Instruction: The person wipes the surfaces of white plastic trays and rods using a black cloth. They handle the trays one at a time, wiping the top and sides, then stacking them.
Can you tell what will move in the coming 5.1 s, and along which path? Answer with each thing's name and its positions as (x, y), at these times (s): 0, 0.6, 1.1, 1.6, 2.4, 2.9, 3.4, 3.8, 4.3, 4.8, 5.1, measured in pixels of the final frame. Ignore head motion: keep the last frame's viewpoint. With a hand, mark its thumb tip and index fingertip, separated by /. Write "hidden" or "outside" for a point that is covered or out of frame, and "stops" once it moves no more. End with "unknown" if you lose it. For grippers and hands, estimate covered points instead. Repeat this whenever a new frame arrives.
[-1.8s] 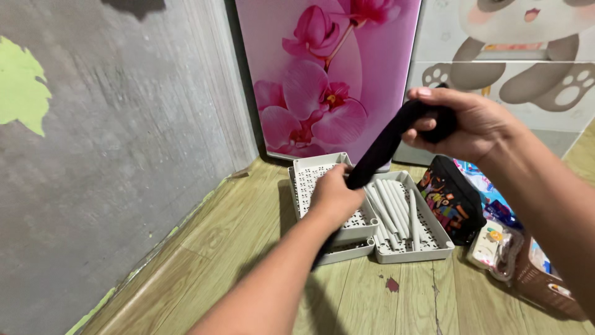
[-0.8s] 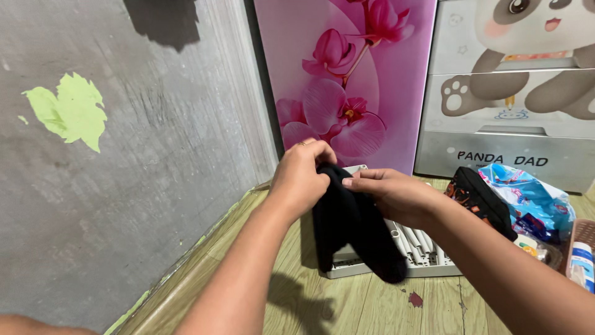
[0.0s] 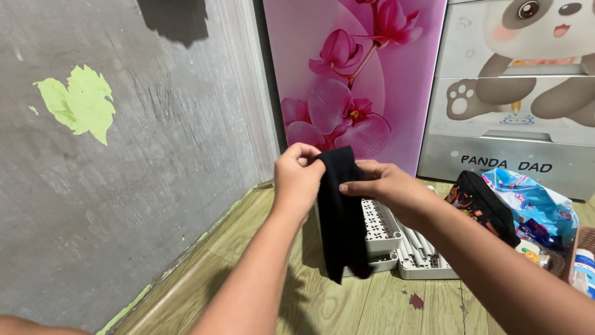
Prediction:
black cloth: (341, 210) (358, 199) (357, 193) (313, 183) (342, 193) (345, 196) (408, 220) (408, 230) (409, 227) (407, 217) (412, 211)
white perforated plastic tray: (361, 216) (361, 216) (361, 216) (361, 216) (361, 216) (361, 216) (361, 216) (361, 216) (354, 203) (342, 192) (332, 207)
left hand: (325, 159)/(322, 157) (333, 181)/(335, 174) (363, 205)/(349, 198) (293, 174)/(299, 158) (355, 214)/(339, 174) (343, 193)/(336, 195) (324, 239)/(324, 243) (326, 235)/(323, 239) (332, 237)/(328, 242) (304, 193)/(297, 199) (315, 158)/(298, 152)
right hand: (345, 188)/(334, 172) (361, 155)/(349, 145) (364, 154)/(360, 139) (368, 176)/(359, 174) (354, 197)/(341, 197) (354, 199)/(346, 195) (407, 219)/(408, 217) (411, 225)/(407, 228) (408, 221)/(407, 226) (409, 211)/(403, 213) (414, 206)/(417, 205)

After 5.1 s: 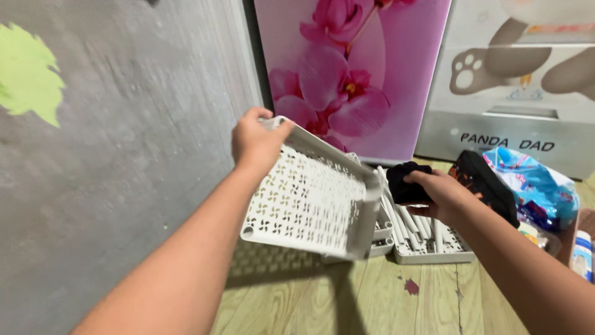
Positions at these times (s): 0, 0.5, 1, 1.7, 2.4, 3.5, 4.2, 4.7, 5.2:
black cloth: (405, 183) (387, 162) (378, 127) (327, 140) (344, 139) (387, 123) (446, 115) (313, 143) (353, 126)
white perforated plastic tray: (309, 197) (312, 173) (360, 188) (430, 209) (425, 194) (410, 198) (406, 205) (406, 188) (419, 186)
left hand: (292, 125)/(270, 117) (338, 92)/(308, 63) (341, 76)/(328, 88) (305, 115)/(311, 121) (275, 137)/(283, 138) (269, 138)/(277, 139) (268, 138)/(273, 138) (255, 141)/(265, 141) (265, 142)/(275, 141)
right hand: (408, 178)/(412, 176) (390, 165)/(393, 156) (388, 146)/(401, 124) (344, 156)/(334, 134) (353, 159)/(335, 148) (391, 128)/(383, 102) (444, 127)/(436, 104) (327, 172)/(303, 157) (360, 141)/(347, 124)

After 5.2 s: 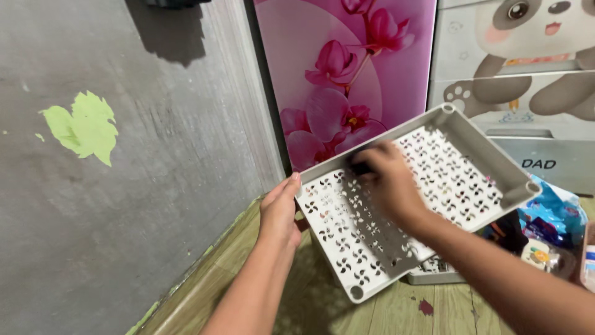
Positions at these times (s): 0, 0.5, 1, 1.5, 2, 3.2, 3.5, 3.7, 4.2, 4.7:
black cloth: (361, 163) (370, 164) (367, 172) (404, 161) (297, 219) (396, 150) (313, 187) (341, 166) (366, 149) (351, 138)
white perforated plastic tray: (409, 200) (407, 207) (392, 215) (374, 210) (368, 206) (366, 193) (390, 198) (391, 195) (389, 192) (398, 179)
left hand: (296, 176)/(302, 176) (301, 172)/(305, 173) (292, 186)/(295, 184) (272, 183)/(275, 184) (267, 184)/(268, 182) (262, 174)/(266, 173) (278, 175)/(281, 174) (278, 175)/(282, 174) (279, 169)/(284, 169) (282, 161)/(291, 163)
right hand: (366, 174)/(356, 162) (382, 175)/(369, 162) (372, 180)/(360, 167) (413, 167)/(400, 155) (318, 239)/(294, 229) (403, 163)/(395, 140) (322, 222)/(306, 201) (357, 185)/(337, 175) (361, 168)/(358, 162) (357, 155)/(352, 151)

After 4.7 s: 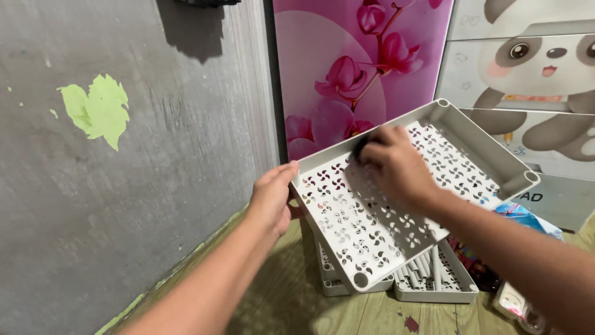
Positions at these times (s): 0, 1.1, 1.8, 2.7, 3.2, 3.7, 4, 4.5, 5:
black cloth: (363, 149) (376, 146) (295, 162) (373, 145) (343, 165) (332, 166) (329, 166) (352, 151) (393, 134)
white perforated plastic tray: (405, 194) (380, 192) (383, 185) (387, 198) (386, 204) (386, 197) (387, 197) (392, 191) (393, 195)
left hand: (293, 164)/(301, 167) (282, 151)/(292, 153) (281, 148)/(291, 152) (293, 163)/(302, 163) (292, 171)/(301, 172) (288, 176)/(300, 177) (289, 173)/(301, 171) (295, 172)/(307, 167) (293, 172)/(307, 167)
right hand: (367, 165)/(363, 162) (382, 154)/(373, 139) (295, 171)/(292, 151) (374, 151)/(378, 136) (348, 171)/(348, 163) (335, 176)/(335, 159) (336, 175)/(332, 160) (354, 159)/(352, 145) (399, 139)/(400, 123)

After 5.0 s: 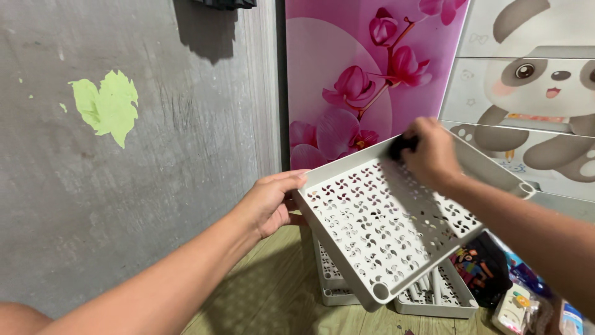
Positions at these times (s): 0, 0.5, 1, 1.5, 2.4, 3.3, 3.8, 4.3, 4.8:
black cloth: (402, 146) (316, 194) (398, 146) (370, 165) (431, 143) (388, 125) (393, 134) (351, 154) (351, 148)
white perforated plastic tray: (402, 207) (406, 209) (397, 209) (398, 213) (399, 222) (360, 212) (391, 225) (391, 233) (407, 244)
left hand: (302, 179)/(315, 174) (301, 180)/(315, 175) (292, 175)/(306, 171) (292, 178)/(306, 175) (308, 184)/(320, 177) (364, 132)/(396, 65) (350, 130)/(352, 115) (327, 139)/(326, 121) (331, 152)/(329, 136)
right hand: (408, 151)/(409, 135) (319, 199)/(312, 185) (402, 152)/(402, 136) (376, 171)/(370, 157) (434, 147)/(439, 133) (377, 118)/(379, 90) (406, 138)/(415, 124) (363, 164)/(364, 144) (347, 165)/(353, 139)

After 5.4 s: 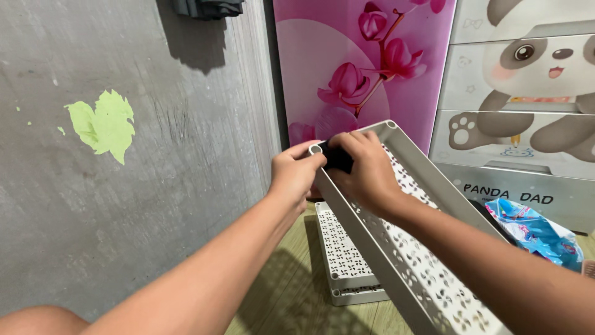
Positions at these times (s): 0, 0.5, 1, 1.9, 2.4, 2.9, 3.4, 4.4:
black cloth: (337, 157) (338, 155) (354, 144) (386, 130) (366, 143) (375, 189) (354, 183) (349, 191)
white perforated plastic tray: (414, 240) (419, 235) (412, 233) (388, 222) (357, 196) (358, 208) (362, 209) (350, 208)
left hand: (323, 157)/(323, 141) (323, 155)/(324, 139) (321, 157)/(319, 138) (329, 163)/(333, 139) (335, 169)/(354, 129) (338, 188)/(352, 157) (334, 194)/(351, 159) (334, 196)/(352, 173)
right hand: (330, 171)/(335, 145) (338, 168)/(334, 146) (360, 155)/(354, 132) (390, 132)/(389, 113) (368, 149)/(358, 130) (378, 195)/(376, 178) (343, 181)/(347, 168) (341, 188)/(346, 173)

